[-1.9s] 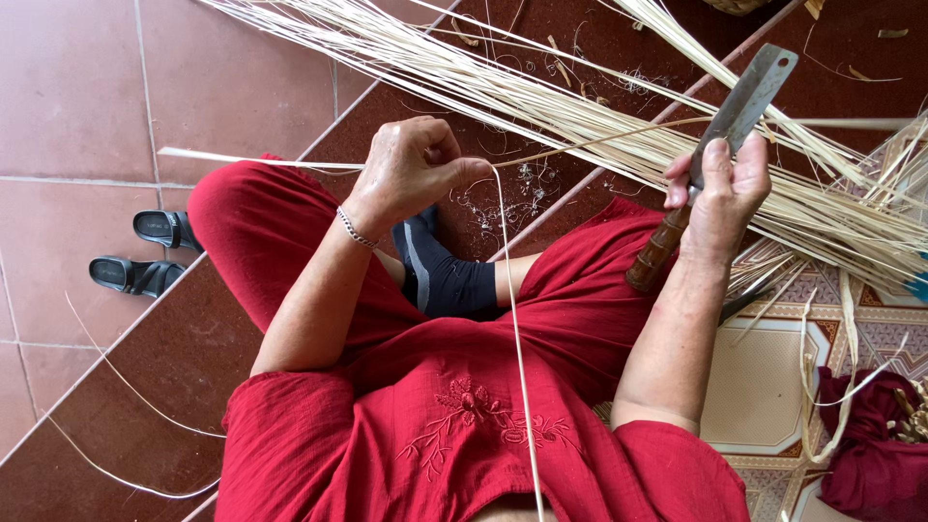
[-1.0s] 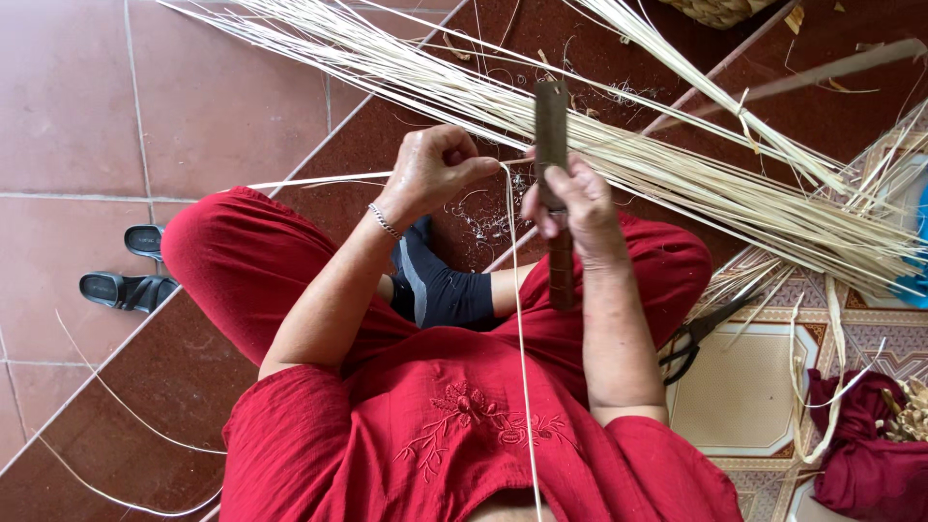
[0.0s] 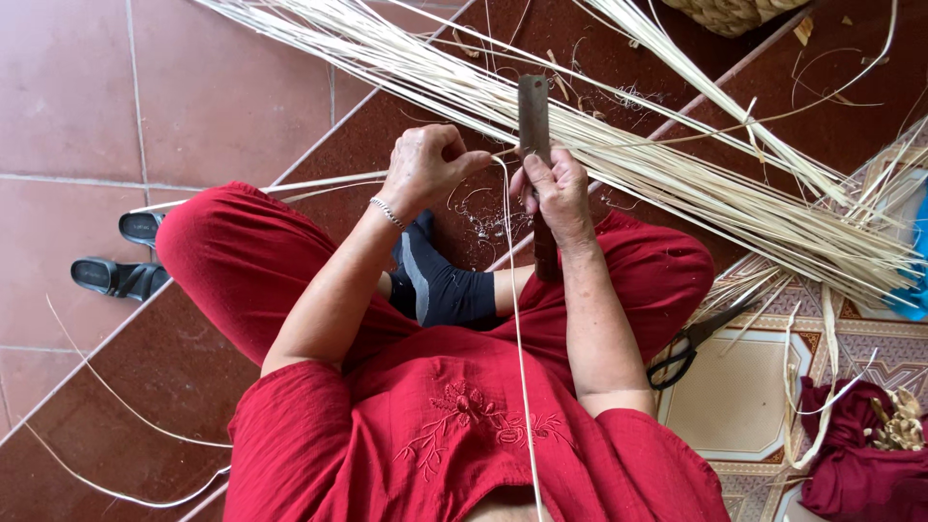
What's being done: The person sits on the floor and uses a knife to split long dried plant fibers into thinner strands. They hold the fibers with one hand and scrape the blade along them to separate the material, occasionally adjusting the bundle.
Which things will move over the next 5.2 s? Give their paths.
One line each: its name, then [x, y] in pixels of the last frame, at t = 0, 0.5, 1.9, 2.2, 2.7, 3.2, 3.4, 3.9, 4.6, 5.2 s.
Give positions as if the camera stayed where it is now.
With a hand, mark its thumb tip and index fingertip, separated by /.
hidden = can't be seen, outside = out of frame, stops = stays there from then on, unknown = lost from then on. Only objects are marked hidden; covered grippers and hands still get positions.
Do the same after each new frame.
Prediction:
wooden-handled knife: [539, 174] [546, 154] [530, 168] [538, 175] [542, 173] [551, 159] [559, 173] [519, 319] [525, 357] [613, 275]
long split fiber strip: [497, 157] [473, 144] [516, 139] [526, 149] [538, 157] [550, 135] [558, 150] [499, 310] [524, 368] [549, 310]
left hand: [487, 160]/[455, 162] [466, 147]/[435, 151] [492, 145]/[484, 146] [504, 153]/[495, 151] [502, 160]/[498, 165] [399, 142]/[393, 104] [347, 79]/[343, 22] [464, 273]/[474, 267] [460, 343]/[443, 332] [543, 307]/[494, 301]
right hand: [529, 155]/[519, 153] [539, 131]/[534, 136] [523, 147]/[507, 138] [530, 158]/[513, 152] [536, 168]/[526, 155] [546, 138]/[531, 131] [556, 156]/[537, 149] [505, 319]/[513, 298] [563, 397]/[551, 359] [604, 276]/[585, 260]

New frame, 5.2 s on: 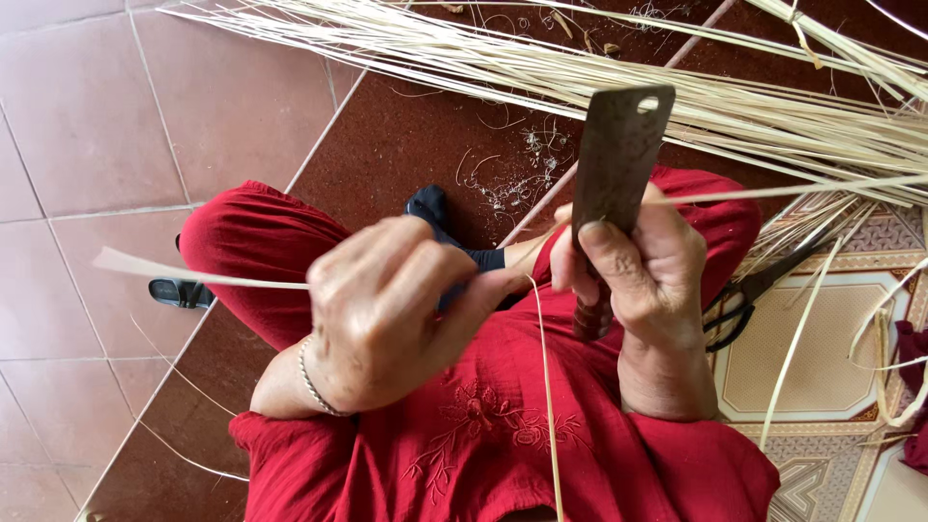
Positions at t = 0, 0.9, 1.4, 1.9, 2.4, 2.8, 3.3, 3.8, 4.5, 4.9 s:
wooden-handled knife: [606, 225] [595, 109] [600, 90] [534, 147] [508, 152] [504, 136] [508, 130] [520, 96] [541, 77] [541, 99]
long split fiber strip: [529, 277] [447, 175] [435, 148] [449, 132] [489, 134] [475, 120] [464, 127] [452, 123] [455, 90] [455, 84]
left hand: [515, 276]/[456, 278] [438, 183]/[387, 205] [421, 152]/[380, 169] [445, 135]/[409, 154] [480, 135]/[441, 157] [442, 142]/[404, 170] [458, 132]/[423, 152] [445, 125]/[412, 140] [446, 94]/[417, 104] [437, 90]/[429, 95]
right hand: [594, 228]/[573, 212] [586, 80]/[578, 86] [594, 54]/[584, 59] [529, 122]/[501, 110] [496, 140]/[481, 137] [493, 125]/[477, 123] [494, 111]/[484, 115] [508, 87]/[499, 91] [524, 47]/[517, 50] [528, 52]/[503, 41]

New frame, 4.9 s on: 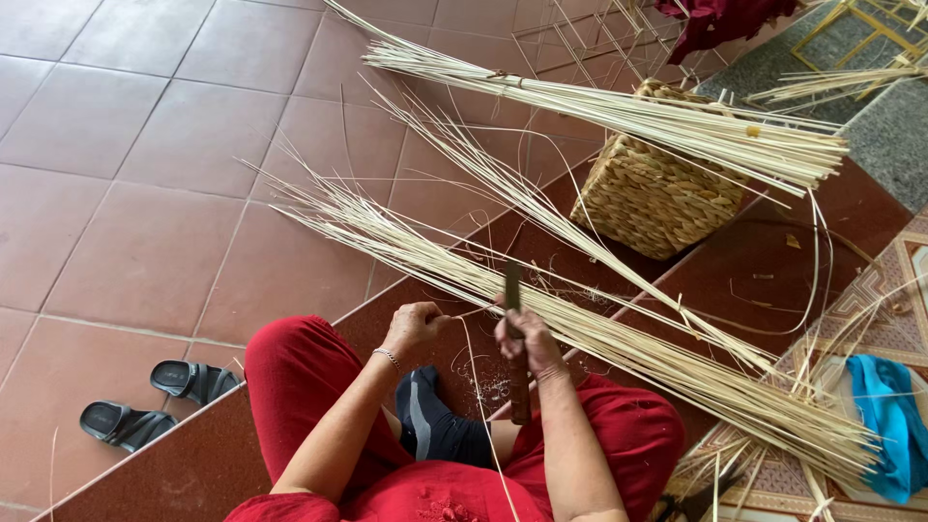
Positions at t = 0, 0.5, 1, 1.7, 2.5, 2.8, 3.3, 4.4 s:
wooden-handled knife: [516, 341] [488, 346] [487, 347] [493, 358] [591, 432] [592, 474] [586, 482] [586, 482]
long split fiber strip: [461, 318] [468, 321] [462, 326] [483, 319] [451, 267] [459, 277] [370, 257] [285, 177]
left hand: [448, 318]/[440, 320] [455, 324]/[454, 322] [458, 328]/[461, 318] [461, 330]/[460, 335] [403, 279]/[406, 277] [366, 270]/[369, 265] [282, 261]/[286, 267] [100, 300]/[109, 305]
right hand: [513, 311]/[497, 302] [475, 322]/[466, 320] [475, 320]/[465, 320] [484, 333]/[475, 327] [549, 394]/[569, 364] [553, 461]/[590, 425] outside/[617, 503] [651, 368]/[582, 374]

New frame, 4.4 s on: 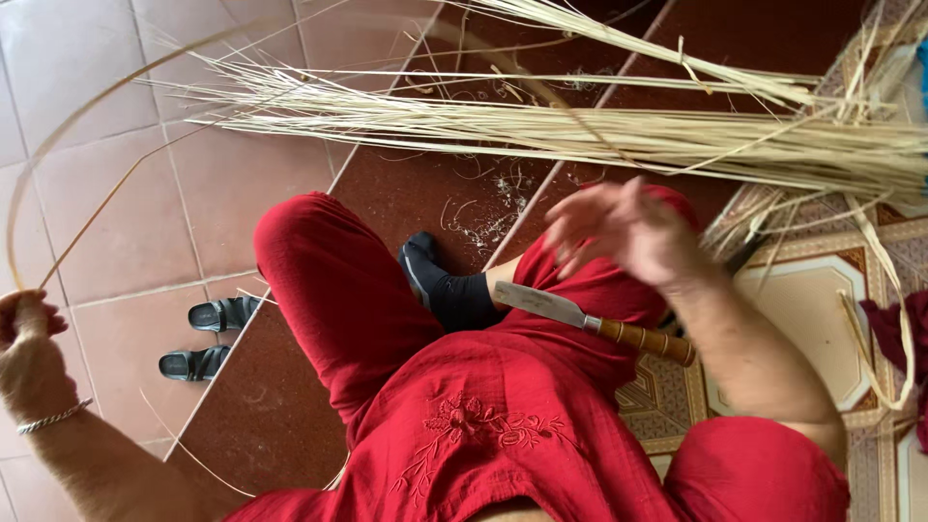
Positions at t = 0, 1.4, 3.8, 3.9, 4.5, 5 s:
long split fiber strip: [130, 80] [519, 90] [227, 417] [255, 456] [323, 438] [332, 440]
right hand: [640, 188]/[556, 219] [570, 41]/[529, 64] [588, 70]/[569, 79] [597, 76]/[578, 83] [606, 82]/[593, 97] [611, 88]/[602, 104]

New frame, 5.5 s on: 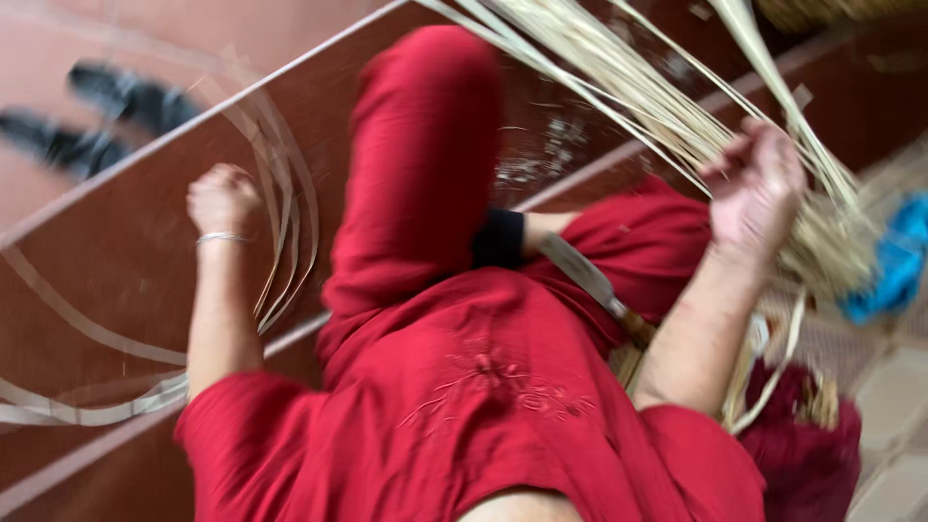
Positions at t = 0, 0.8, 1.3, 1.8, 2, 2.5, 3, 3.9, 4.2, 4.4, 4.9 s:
wooden-handled knife: [612, 304] [612, 304] [612, 304] [612, 304] [612, 304] [612, 304] [617, 309] [623, 310] [667, 286] [710, 234] [713, 211]
long pale fiber strip: hidden [560, 101] [567, 76] [596, 12] [623, 15] [582, 46] outside [433, 10] [391, 5] outside [440, 22]
left hand: [238, 172]/[245, 173] [627, 53]/[629, 56] [636, 119]/[651, 97] [598, 17]/[585, 11] [583, 11]/[573, 7] [740, 135]/[748, 121] [699, 98]/[678, 94] [665, 86]/[654, 85] [676, 108]/[672, 103] [677, 112]/[669, 110] [693, 154]/[683, 149]
right hand: [777, 134]/[757, 128] [644, 171]/[648, 173] [675, 164]/[672, 167] outside outside [784, 136]/[780, 131] [605, 296]/[639, 269] [618, 312]/[643, 293] [697, 278]/[668, 256] [761, 246]/[717, 205] [774, 218]/[713, 149]

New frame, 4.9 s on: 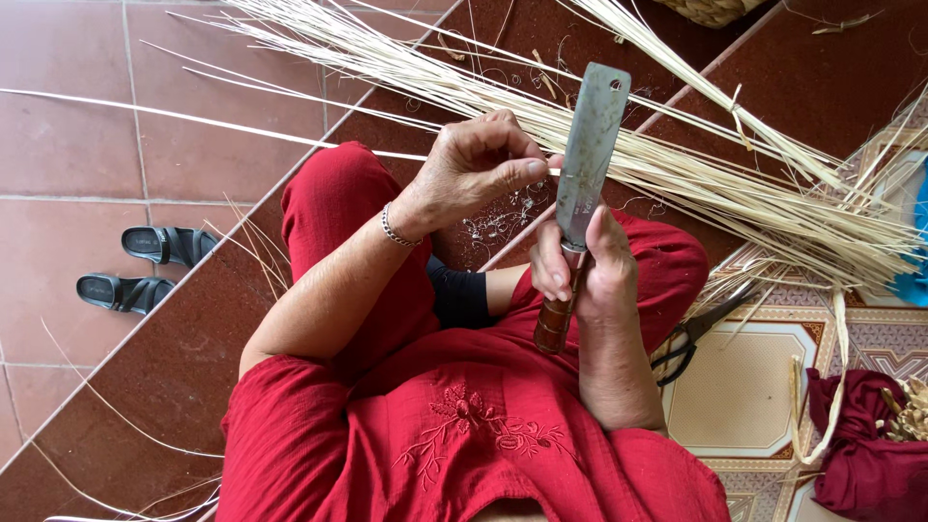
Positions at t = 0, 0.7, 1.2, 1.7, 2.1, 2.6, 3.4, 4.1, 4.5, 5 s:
long pale fiber strip: [276, 135] [283, 134] [286, 123] [286, 137] [286, 127] [287, 135] [286, 142] [287, 116] [287, 128] [289, 120]
left hand: [540, 170]/[537, 166] [536, 175]/[532, 174] [536, 179]/[526, 177] [536, 183]/[528, 186] [540, 186]/[526, 186] [536, 187]/[526, 192] [536, 188]/[524, 185] [532, 193]/[515, 190] stops
right hand: [615, 209]/[555, 161] [608, 220]/[550, 173] [608, 221]/[548, 173] [602, 226]/[547, 178] [601, 223]/[545, 181] [592, 222]/[547, 180] [594, 218]/[550, 187] [599, 220]/[543, 192] [608, 229]/[550, 194] [605, 233]/[548, 198]

